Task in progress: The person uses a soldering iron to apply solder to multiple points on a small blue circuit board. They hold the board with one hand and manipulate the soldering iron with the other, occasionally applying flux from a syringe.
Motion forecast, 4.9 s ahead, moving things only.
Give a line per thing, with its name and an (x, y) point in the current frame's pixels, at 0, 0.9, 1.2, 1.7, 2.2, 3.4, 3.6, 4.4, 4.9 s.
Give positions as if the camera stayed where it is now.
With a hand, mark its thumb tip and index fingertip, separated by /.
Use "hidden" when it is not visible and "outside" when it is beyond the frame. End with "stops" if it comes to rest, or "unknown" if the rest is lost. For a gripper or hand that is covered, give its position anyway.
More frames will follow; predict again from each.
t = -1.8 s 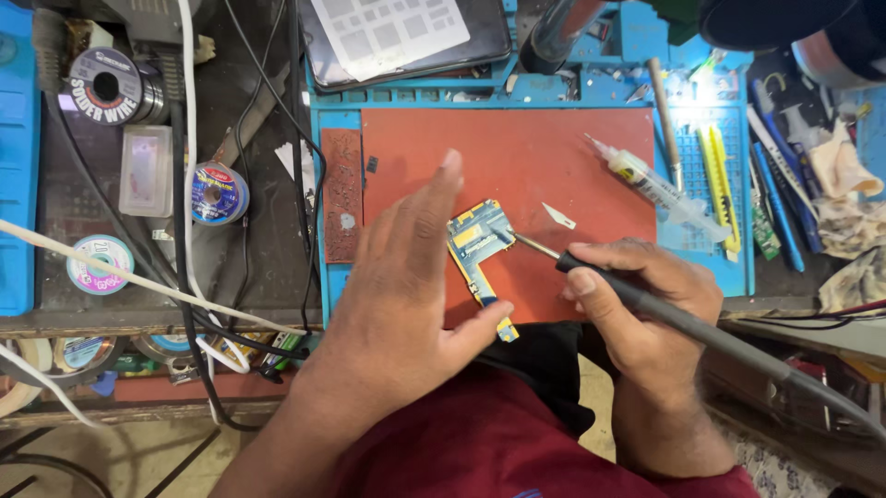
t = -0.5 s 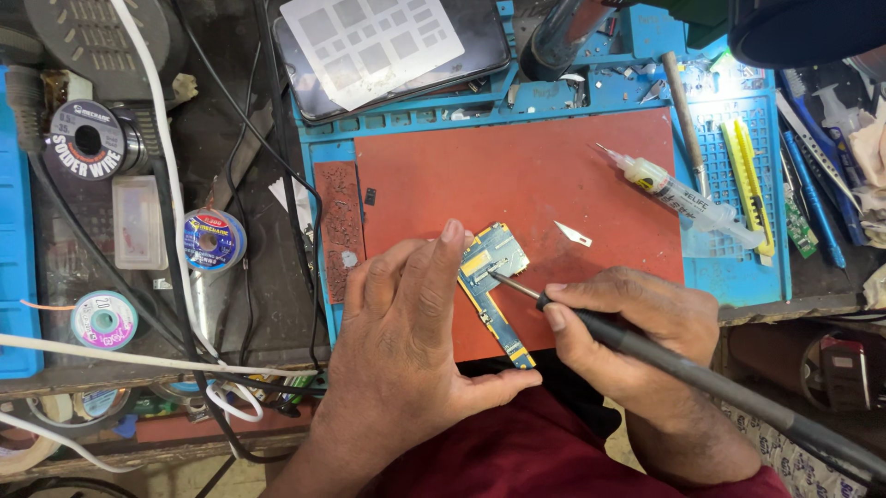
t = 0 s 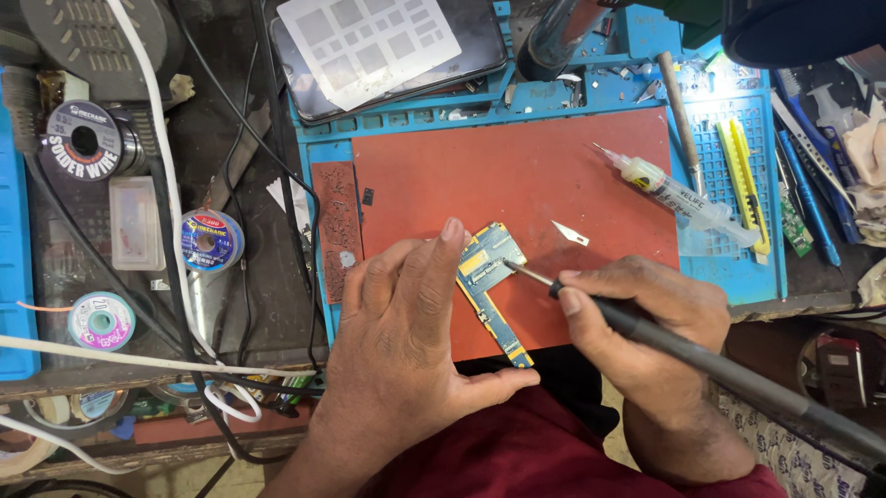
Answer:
black-handled soldering iron: (673, 346) (678, 350) (678, 349) (674, 348) (670, 348) (665, 351) (660, 352) stops
right hand: (565, 293)/(573, 274) (569, 292)/(575, 275) (571, 289)/(577, 276) (567, 289)/(573, 274) (564, 291)/(570, 273) (555, 297)/(561, 279) (549, 301)/(554, 282) stops

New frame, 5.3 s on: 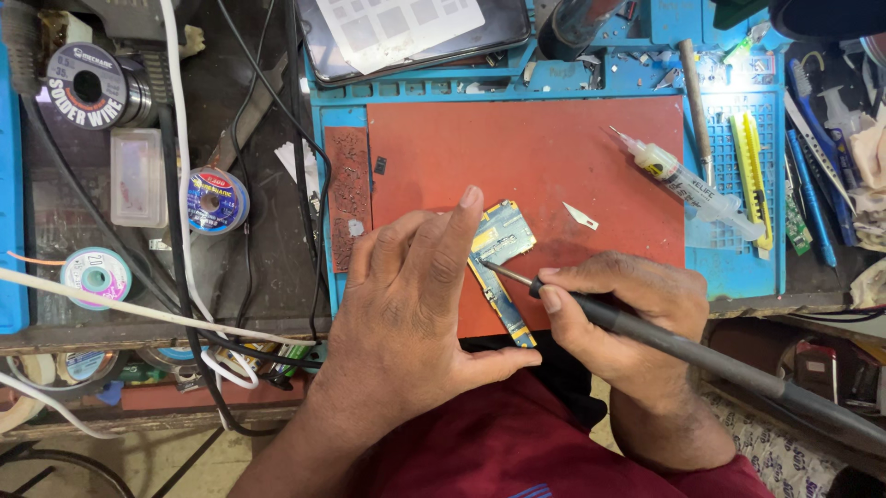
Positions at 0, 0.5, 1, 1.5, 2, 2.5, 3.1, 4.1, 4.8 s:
black-handled soldering iron: (653, 336) (652, 337) (654, 335) (655, 333) (671, 331) (636, 361) (634, 360) (634, 353) (638, 350)
right hand: (546, 287)/(553, 272) (544, 288)/(552, 270) (550, 288)/(558, 270) (549, 286)/(558, 271) (563, 276)/(569, 261) (544, 311)/(557, 287) (539, 307)/(548, 283) (542, 304)/(550, 280) (545, 304)/(555, 281)

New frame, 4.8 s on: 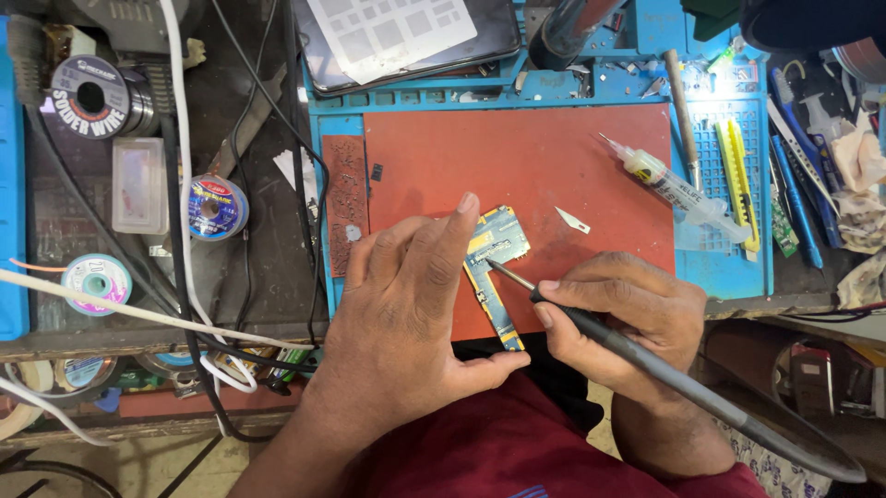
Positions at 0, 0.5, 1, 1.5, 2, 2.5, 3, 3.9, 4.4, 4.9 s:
black-handled soldering iron: (631, 351) (634, 351) (636, 349) (633, 355) (683, 335) (546, 329) (532, 319) (599, 346) (690, 362) (632, 350)
left hand: (521, 367)/(465, 202) (520, 367)/(465, 202) (521, 367)/(465, 202) (510, 364)/(458, 207) (527, 386)/(455, 212) (420, 418)/(315, 287) (406, 410)/(311, 274) (430, 448)/(362, 312) (522, 380)/(464, 219) (520, 357)/(464, 228)
right hand: (540, 307)/(550, 284) (543, 305)/(554, 281) (548, 305)/(557, 279) (539, 305)/(550, 278) (613, 281)/(630, 266) (483, 307)/(480, 276) (466, 298)/(466, 263) (542, 313)/(542, 281) (606, 311)/(612, 293) (543, 295)/(546, 267)

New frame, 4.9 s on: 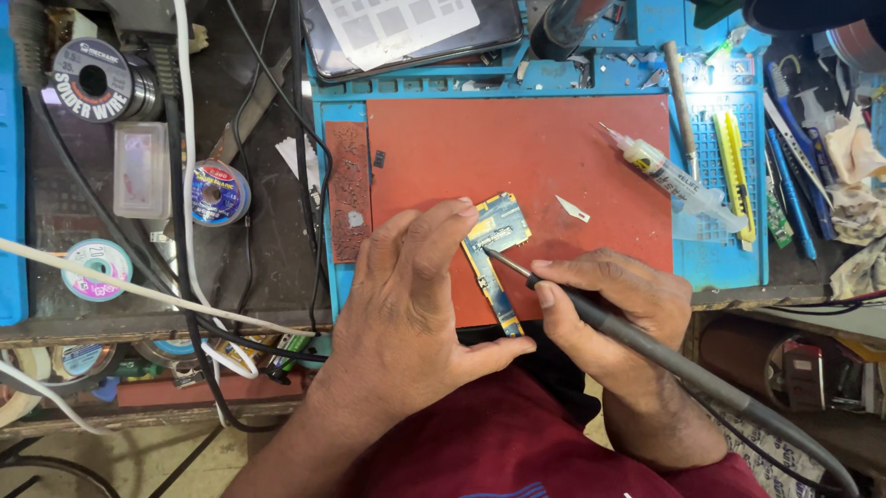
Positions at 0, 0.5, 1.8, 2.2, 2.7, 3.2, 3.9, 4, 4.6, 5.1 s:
black-handled soldering iron: (630, 338) (633, 332) (627, 331) (631, 332) (627, 343) (674, 344) (632, 344) stops
left hand: (519, 346)/(465, 215) (526, 349)/(459, 209) (528, 347)/(461, 207) (527, 350)/(460, 208) (486, 343)/(462, 197) (462, 254)/(448, 155) (470, 245)/(469, 158) (472, 245)/(471, 160) stops
right hand: (542, 284)/(546, 257) (547, 280)/(547, 252) (542, 282)/(541, 257) (542, 285)/(546, 258) (547, 301)/(557, 271) (585, 293)/(586, 258) (555, 288)/(561, 261) stops

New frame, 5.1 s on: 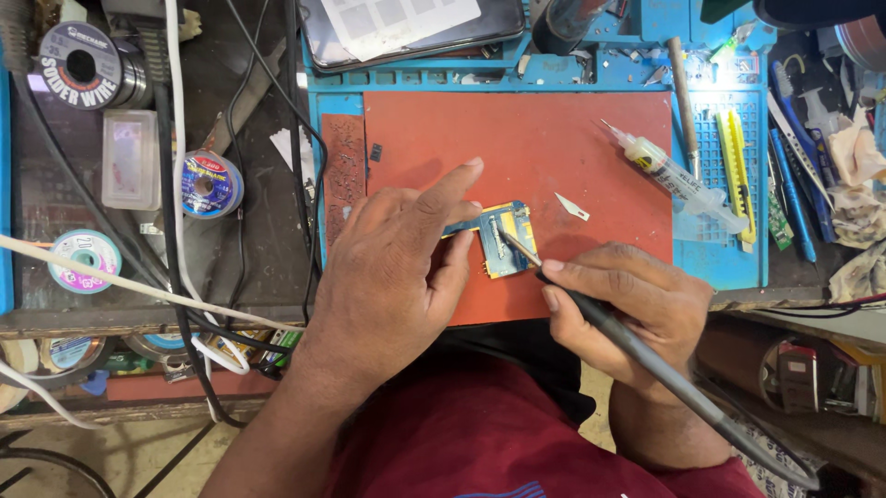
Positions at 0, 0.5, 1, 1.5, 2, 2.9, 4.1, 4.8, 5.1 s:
black-handled soldering iron: (630, 342) (624, 342) (626, 343) (631, 351) (630, 356) (631, 360) (631, 361) (668, 307) (657, 286)
blue L-shaped circuit board: (500, 235) (500, 236) (500, 236) (500, 235) (499, 237) (500, 237) (500, 237) (478, 228) (478, 228)
left hand: (466, 244)/(472, 162) (466, 245)/(472, 162) (465, 245)/(471, 163) (465, 244)/(471, 162) (465, 244)/(471, 161) (465, 242)/(473, 165) (467, 242)/(474, 166) (487, 343)/(452, 163) (485, 344)/(455, 151)
right hand: (548, 288)/(557, 258) (545, 288)/(553, 258) (552, 290)/(556, 264) (553, 294)/(555, 269) (554, 295)/(553, 270) (556, 301)/(559, 278) (561, 305)/(564, 282) (581, 250)/(592, 241) (570, 226)/(578, 221)

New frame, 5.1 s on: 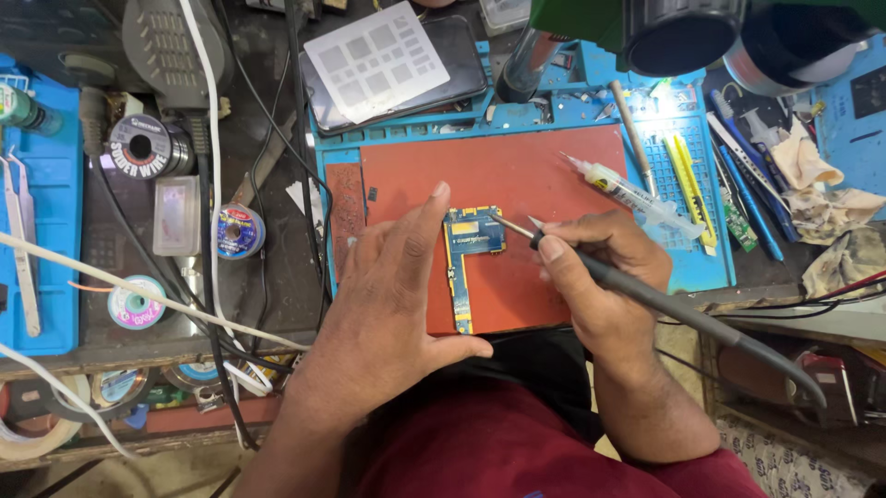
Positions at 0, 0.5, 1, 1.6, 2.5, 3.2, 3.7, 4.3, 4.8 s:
black-handled soldering iron: (637, 290) (613, 275) (590, 302) (588, 310) (584, 312) (590, 301) (582, 308) (602, 296) (584, 302)
blue L-shaped circuit board: (468, 246) (451, 225) stops
left hand: (486, 357)/(440, 186) (501, 334)/(414, 180) (499, 326)/(406, 181) (506, 321)/(412, 183) stops
right hand: (553, 244)/(559, 238) (535, 248)/(537, 225) (511, 267)/(510, 244) (505, 270)/(506, 244) (503, 275)/(506, 250) (514, 262)/(514, 242) (508, 272)/(505, 248) (514, 254)/(517, 232) (504, 265)/(504, 241)

